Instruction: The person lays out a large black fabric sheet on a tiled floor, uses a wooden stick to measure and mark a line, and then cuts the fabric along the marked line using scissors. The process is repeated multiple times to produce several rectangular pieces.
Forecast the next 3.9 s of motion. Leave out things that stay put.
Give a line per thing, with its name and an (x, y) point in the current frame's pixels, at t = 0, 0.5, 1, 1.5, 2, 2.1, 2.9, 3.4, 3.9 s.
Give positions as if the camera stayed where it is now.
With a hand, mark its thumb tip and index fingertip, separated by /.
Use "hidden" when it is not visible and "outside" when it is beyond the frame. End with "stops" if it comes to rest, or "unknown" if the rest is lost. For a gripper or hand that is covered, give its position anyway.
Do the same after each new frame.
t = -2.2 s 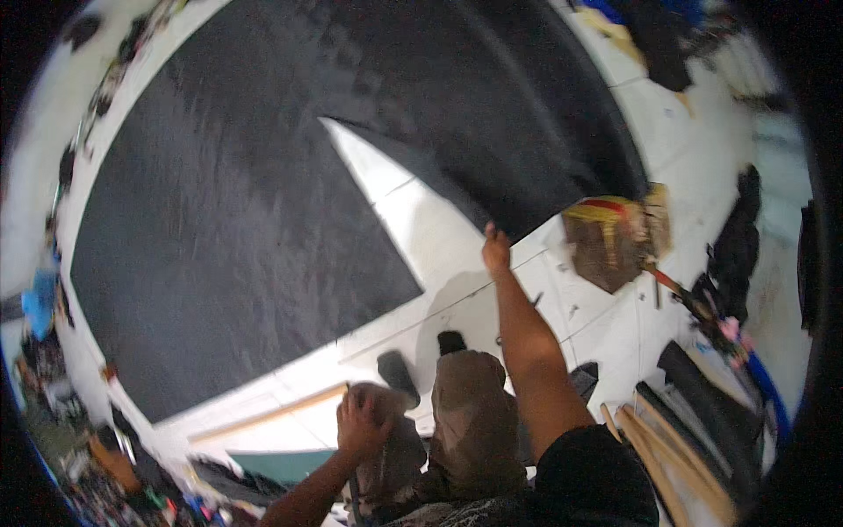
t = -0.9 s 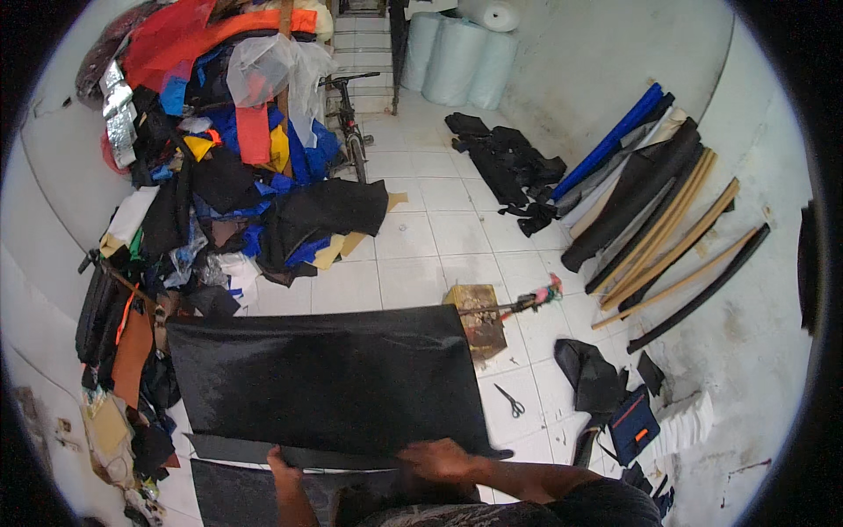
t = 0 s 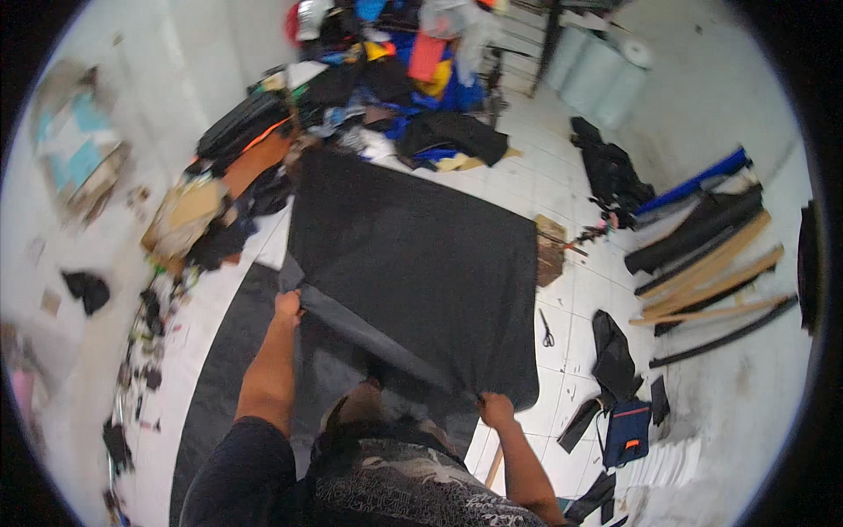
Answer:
black fabric sheet from roll: (415, 270) (350, 367) (280, 473) outside outside outside outside hidden hidden
left hand: (297, 289)/(292, 291) (278, 419)/(278, 415) (244, 495)/(245, 489) outside outside outside outside unknown
right hand: (478, 404)/(479, 399) (443, 522)/(452, 516) outside outside outside outside unknown

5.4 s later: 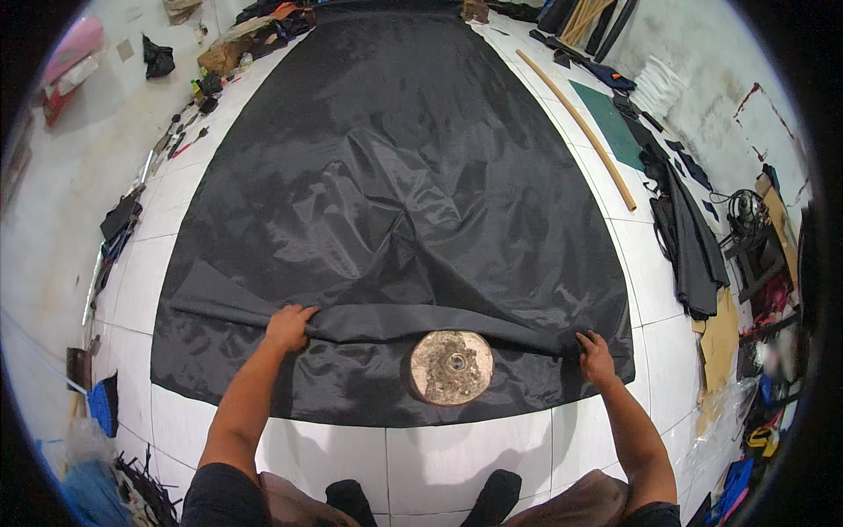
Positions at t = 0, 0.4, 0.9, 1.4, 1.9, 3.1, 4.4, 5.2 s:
black fabric sheet from roll: (395, 178) (376, 184) (369, 196) (406, 211) (428, 258) (460, 264) (402, 322) (400, 324)
round red can weight: (452, 368) (452, 368) (449, 367) (446, 402) (456, 484) stops
left hand: (301, 337)/(314, 306) (272, 352)/(272, 334) (278, 376)/(281, 355) (279, 368)/(284, 354) (263, 374)/(258, 355) (262, 387)/(255, 380) (252, 394)/(244, 398) (265, 401)/(250, 399)
right hand: (585, 356)/(581, 334) (581, 344)/(577, 322) (481, 368)/(486, 333) (446, 420)/(462, 407) (454, 497)/(464, 480) (529, 412)/(540, 384) (634, 354)/(638, 350) (645, 356)/(649, 352)

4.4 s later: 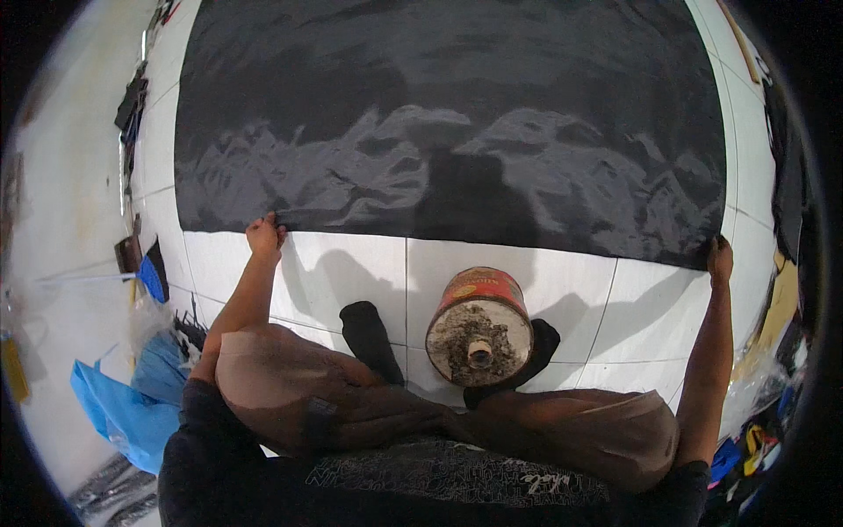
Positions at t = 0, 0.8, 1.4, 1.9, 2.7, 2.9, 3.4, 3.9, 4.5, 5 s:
black fabric sheet from roll: (441, 105) (440, 108) (396, 90) (413, 64) outside stops
round red can weight: (479, 329) (479, 329) (476, 332) (499, 290) (507, 188) stops
left hand: (274, 211)/(266, 217) (288, 216)/(275, 217) (285, 221)/(264, 222) (286, 214)/(270, 216) (303, 245)/(294, 224) (303, 389)/(302, 325) (175, 337)/(183, 340) (714, 106)/(641, 129) unknown
right hand: (715, 237)/(719, 234) (725, 248)/(729, 245) (497, 365)/(493, 333) (504, 311)/(536, 298) (545, 279)/(565, 213) (606, 501)/(625, 472) (712, 503)/(693, 511) unknown

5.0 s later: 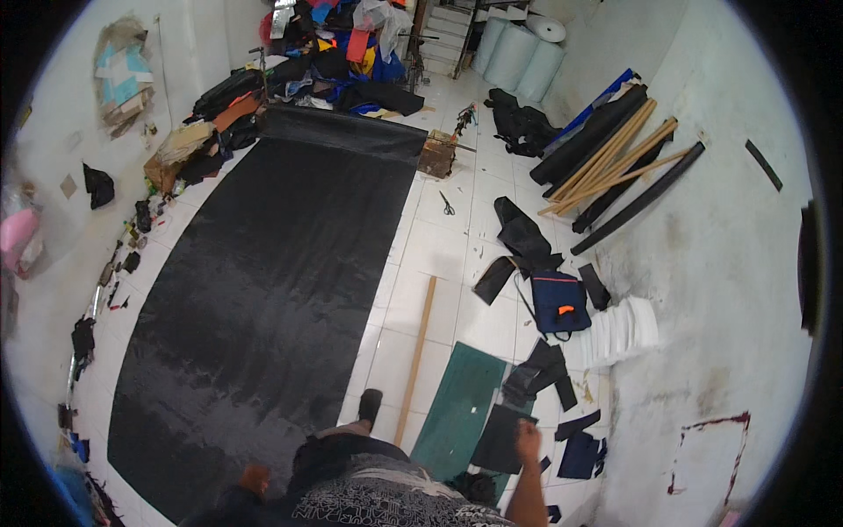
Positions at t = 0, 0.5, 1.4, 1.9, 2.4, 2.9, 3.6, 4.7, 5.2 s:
long wooden stick: (418, 356) (418, 356) (418, 356) (418, 356) (418, 356) (418, 356) (418, 356) (339, 268) (308, 246)
left hand: (271, 466)/(264, 470) (330, 271)/(326, 275) (390, 165)/(385, 174) (449, 187)/(442, 194) (497, 194)/(498, 196) (414, 232)/(403, 237) (401, 323)/(407, 340) (350, 296)/(344, 309) (351, 297)/(346, 309)
right hand: (517, 421)/(515, 431) (498, 391)/(500, 396) (449, 172)/(449, 176) (459, 166)/(458, 166) (481, 166)/(484, 172) (396, 216)/(387, 218) (400, 214)/(389, 214) (371, 249)/(361, 247) (334, 240)/(326, 236)

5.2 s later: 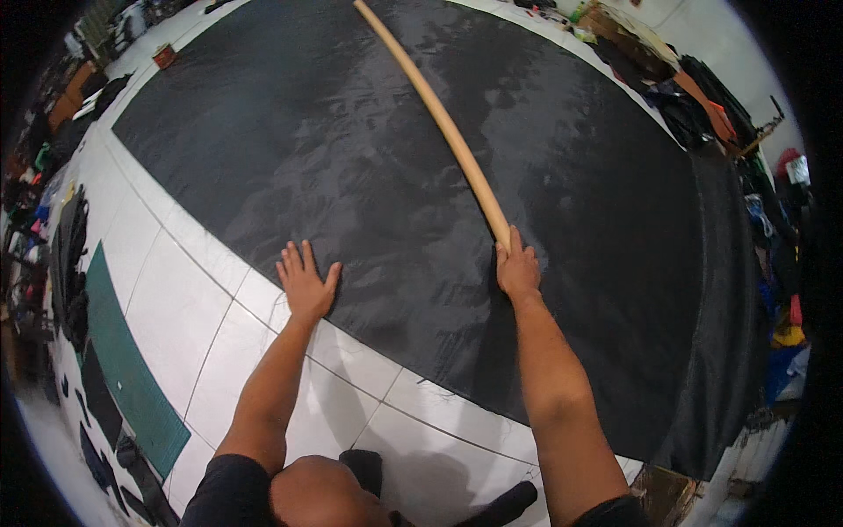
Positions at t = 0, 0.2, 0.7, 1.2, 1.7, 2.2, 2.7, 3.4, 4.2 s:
long wooden stick: (445, 125) (533, 149) (666, 296) (421, 153) (215, 287) (253, 345) (248, 323) stops
black scissors: (544, 526) (544, 526) (544, 526) (544, 526) (544, 526) (544, 526) (561, 521) (547, 520) (541, 470)
left hand: (334, 265)/(302, 242) (328, 271)/(299, 249) (336, 296)/(305, 273) (343, 296)/(309, 272) (320, 319)/(293, 294) (272, 345)/(239, 337) (325, 311)/(335, 283) (524, 423)/(538, 411) (533, 427)/(545, 419)
right hand: (502, 248)/(517, 231) (554, 283)/(569, 270) (619, 384)/(633, 379) (492, 321)/(508, 293) (337, 363)/(329, 326) (441, 436)/(438, 404) outside/(539, 525) (513, 526)/outside (523, 487)/(510, 488)

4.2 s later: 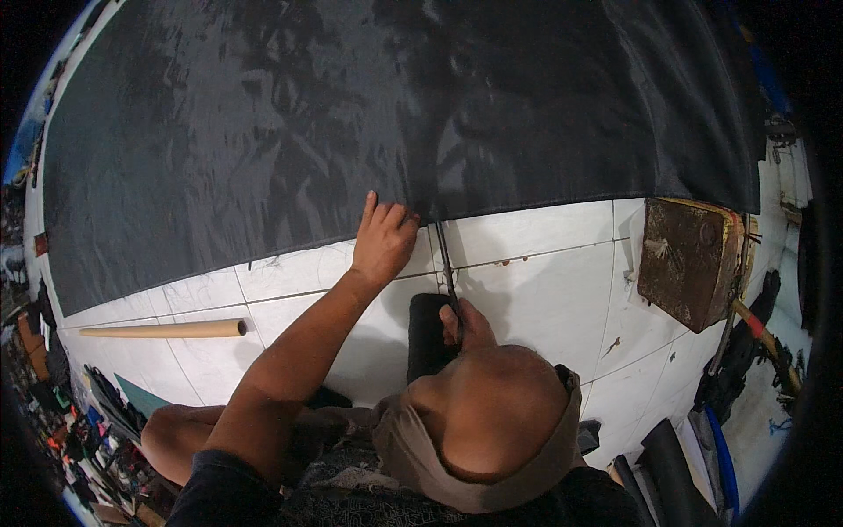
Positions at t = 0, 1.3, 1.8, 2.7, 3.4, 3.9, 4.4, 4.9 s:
black scissors: (449, 279) (434, 224) (430, 192) (404, 101) (382, 13) outside outside outside
left hand: (411, 230)/(417, 214) (415, 234)/(420, 224) (415, 263)/(419, 227) (411, 271)/(416, 228) (413, 285)/(419, 241) (366, 65)/(355, 40) (356, 33)/(332, 13) (355, 55)/(331, 34)
right hand: (441, 311)/(444, 314) (424, 255)/(438, 273) (421, 211)/(431, 230) (392, 122)/(409, 150) (370, 22)/(382, 53) outside/(380, 19) outside/(379, 7) outside

